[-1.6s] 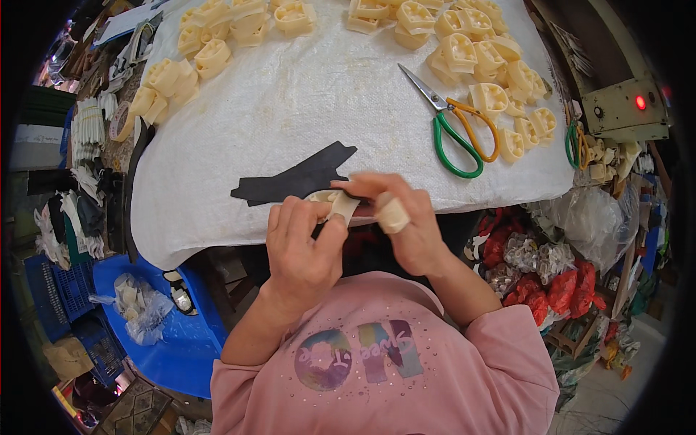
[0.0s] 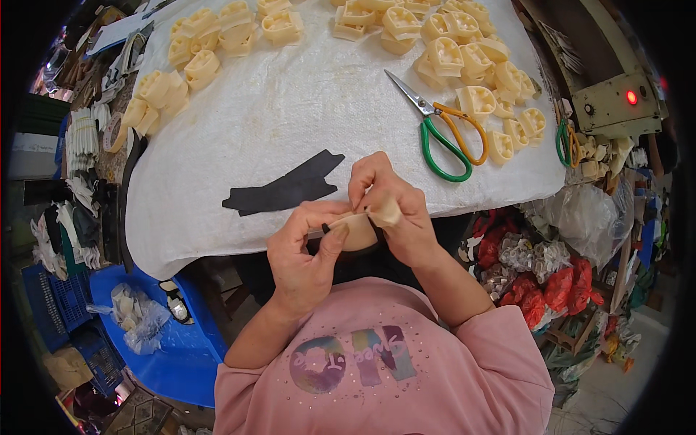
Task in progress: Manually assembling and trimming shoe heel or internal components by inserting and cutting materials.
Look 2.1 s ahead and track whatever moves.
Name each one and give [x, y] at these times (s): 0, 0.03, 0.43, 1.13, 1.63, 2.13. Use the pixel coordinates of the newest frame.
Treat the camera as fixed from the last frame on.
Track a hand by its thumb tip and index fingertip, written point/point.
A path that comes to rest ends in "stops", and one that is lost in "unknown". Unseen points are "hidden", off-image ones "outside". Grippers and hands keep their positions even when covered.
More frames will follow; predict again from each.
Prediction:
cream plastic shoe heel with black covering: [352, 233] [352, 228] [349, 208] [336, 226] [323, 213] [329, 218]
left hand: [346, 226]/[337, 218] [346, 226]/[338, 218] [361, 251]/[358, 234] [299, 210]/[315, 165] [291, 194]/[300, 157] [314, 206]/[307, 175]
right hand: [355, 219]/[361, 207] [361, 222]/[362, 209] [364, 227]/[350, 160] [338, 202]/[317, 190] [327, 220]/[308, 180] [339, 209]/[312, 192]

